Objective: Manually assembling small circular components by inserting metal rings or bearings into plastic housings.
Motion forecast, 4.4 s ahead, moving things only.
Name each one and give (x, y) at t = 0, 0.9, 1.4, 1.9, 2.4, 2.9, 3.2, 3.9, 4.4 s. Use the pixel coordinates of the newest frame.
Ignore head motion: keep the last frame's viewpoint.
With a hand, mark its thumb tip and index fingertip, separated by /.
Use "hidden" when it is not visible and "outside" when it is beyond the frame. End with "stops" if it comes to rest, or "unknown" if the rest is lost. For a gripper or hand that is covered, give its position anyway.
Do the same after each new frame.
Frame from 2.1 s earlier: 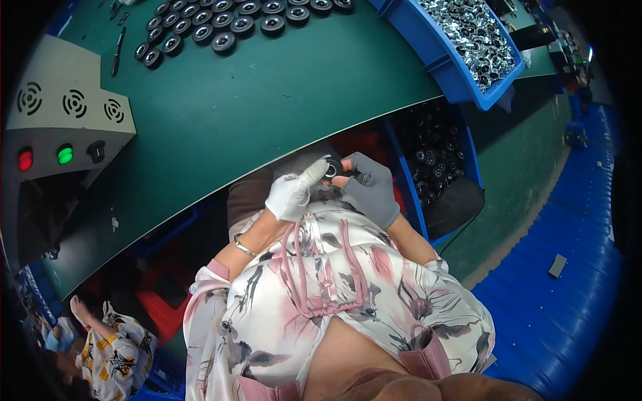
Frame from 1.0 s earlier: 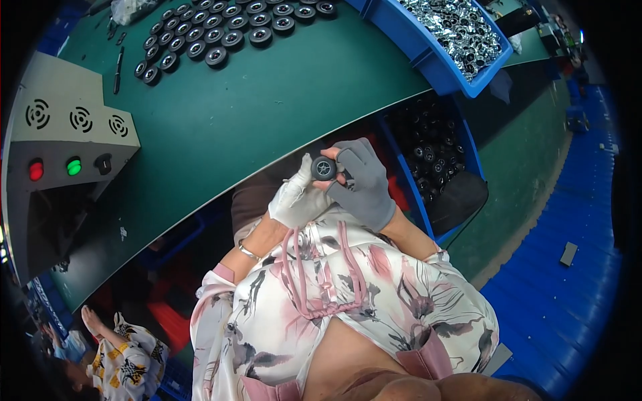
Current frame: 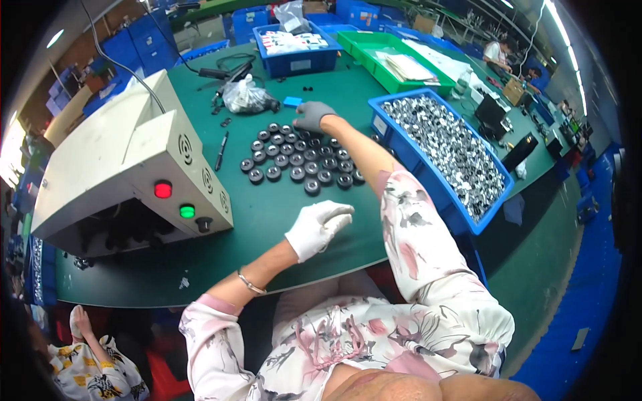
black wheel with metal hub: (300, 120) (319, 181) (320, 180) (345, 203) (351, 219) (361, 242) (441, 260) hidden hidden
black wheel with metal hub: (319, 131) (319, 131) (319, 131) (319, 131) (319, 131) (319, 131) (319, 131) (324, 124) (334, 193)
left hand: (349, 218)/(351, 210) (329, 190)/(318, 167) (329, 193)/(314, 165) (340, 205)/(339, 196) (342, 211)/(348, 213) (354, 240)/(359, 234) (353, 233)/(356, 221) (349, 219)/(355, 213) (343, 205)/(331, 179)
right hand: (296, 124)/(298, 114) (335, 169)/(311, 176) (334, 164)/(309, 177) (348, 198)/(343, 199) (358, 214)/(351, 219) (365, 253)/(361, 244) (449, 269)/(453, 254) (324, 130)/(318, 124) (348, 172)/(326, 189)

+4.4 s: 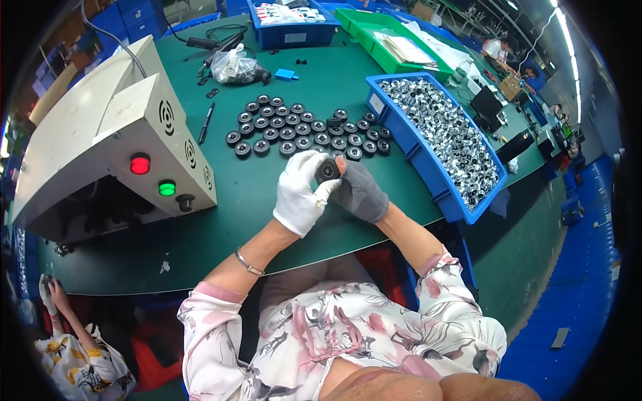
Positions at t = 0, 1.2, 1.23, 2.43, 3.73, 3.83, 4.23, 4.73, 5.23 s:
left hand: (336, 185)/(325, 157) (329, 178)/(323, 168) (328, 178)/(324, 169) (337, 200)/(339, 189) (337, 184)/(339, 181) (335, 185)/(339, 180) (337, 189)/(339, 181) (333, 184)/(337, 178) (322, 172)/(340, 177)
right hand: (344, 150)/(319, 167) (335, 169)/(329, 179) (335, 170)/(330, 179) (425, 219)/(424, 206) (328, 198)/(329, 170) (327, 198)/(330, 174) (329, 197)/(329, 174) (325, 197)/(325, 176) (332, 195)/(332, 172)

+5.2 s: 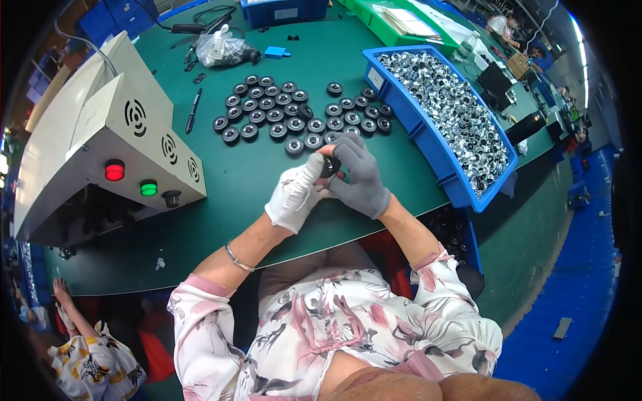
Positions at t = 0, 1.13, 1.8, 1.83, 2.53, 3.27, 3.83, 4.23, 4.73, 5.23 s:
black wheel with metal hub: (328, 165) (320, 172) (325, 172) (325, 173) (322, 171) (329, 173) (321, 179) (159, 235) (142, 193) hidden
left hand: (314, 155)/(335, 159) (308, 155)/(332, 161) (311, 156)/(333, 161) (312, 157)/(333, 162) (313, 160)/(331, 163) (318, 161)/(339, 163) (322, 178)/(324, 160) (171, 231)/(156, 224) (150, 195)/(133, 185) (160, 174)/(155, 153)
right hand: (326, 179)/(326, 154) (317, 186)/(323, 162) (321, 184)/(323, 161) (320, 185)/(322, 161) (317, 184)/(319, 159) (324, 182)/(326, 160) (316, 185)/(322, 141) (323, 178)/(312, 158) (331, 172)/(320, 160) (331, 172)/(320, 161)

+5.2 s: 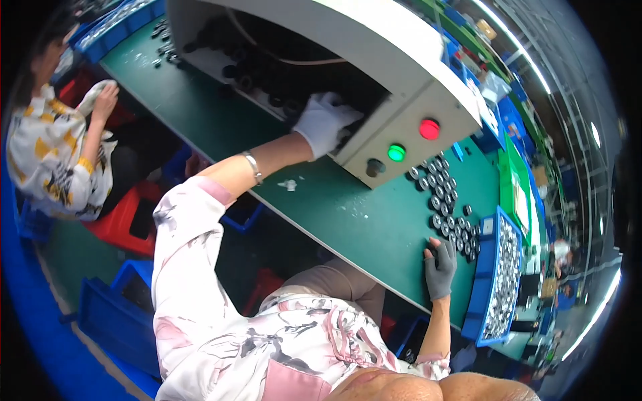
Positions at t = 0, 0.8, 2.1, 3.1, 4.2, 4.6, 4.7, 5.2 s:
black wheel with metal hub: (467, 210) (463, 201) (438, 235) (433, 225) (440, 252) (436, 290) (432, 320) hidden
left hand: (341, 129)/(357, 115) (332, 167)/(349, 154) (445, 230)/(444, 232) (435, 230)/(435, 222) (428, 258)/(448, 254) (432, 246)/(445, 240) (428, 244)/(439, 239) (428, 243)/(433, 240)
right hand: (429, 251)/(433, 240) (456, 204)/(462, 200) (433, 242)/(449, 229) (440, 234)/(441, 225) (449, 265)/(443, 255) (443, 298)/(441, 290) (439, 323)/(440, 316) (466, 221)/(467, 215)

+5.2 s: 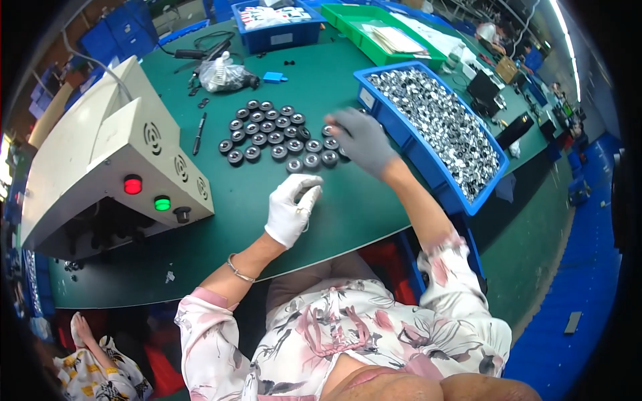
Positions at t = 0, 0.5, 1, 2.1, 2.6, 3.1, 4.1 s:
black wheel with metal hub: hidden hidden (280, 109) (306, 171) (310, 179) stops
left hand: (315, 190)/(317, 182) (325, 195)/(328, 187) (325, 191)/(327, 182) (315, 183)/(310, 157) (317, 188)/(315, 163) (315, 183)/(311, 158) (305, 167)/(319, 175)
right hand: (332, 130)/(330, 122) (251, 121)/(250, 114) (271, 122)/(283, 111) (307, 175)/(301, 174) (312, 176)/(303, 179) (313, 172)/(297, 172) (308, 193)/(311, 169)

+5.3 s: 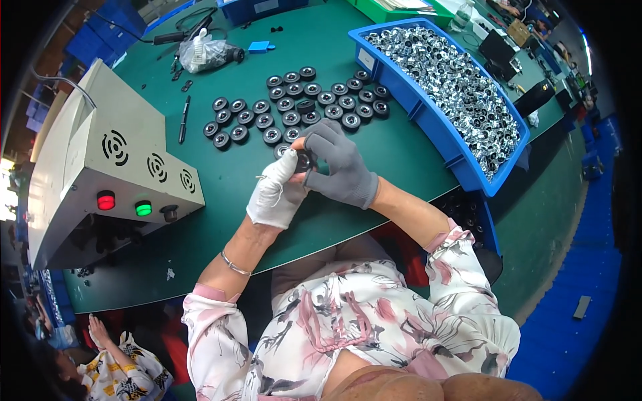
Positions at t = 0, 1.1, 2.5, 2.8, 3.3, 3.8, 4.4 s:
black wheel with metal hub: (302, 161) (298, 164) (305, 148) (368, 212) hidden hidden hidden
black wheel with metal hub: (308, 73) (308, 73) (308, 73) (308, 73) (308, 73) (312, 71) (311, 163)
left hand: (289, 149)/(311, 144) (282, 149)/(307, 147) (297, 150)/(303, 146) (263, 145)/(287, 145) (285, 149)/(296, 146) (303, 152)/(312, 150) (317, 170)/(306, 142)
right hand: (301, 175)/(301, 150) (299, 177)/(297, 151) (313, 141)/(304, 144) (383, 198)/(377, 192) (428, 194)/(424, 181) (311, 77)/(305, 65) (316, 153)/(292, 154)

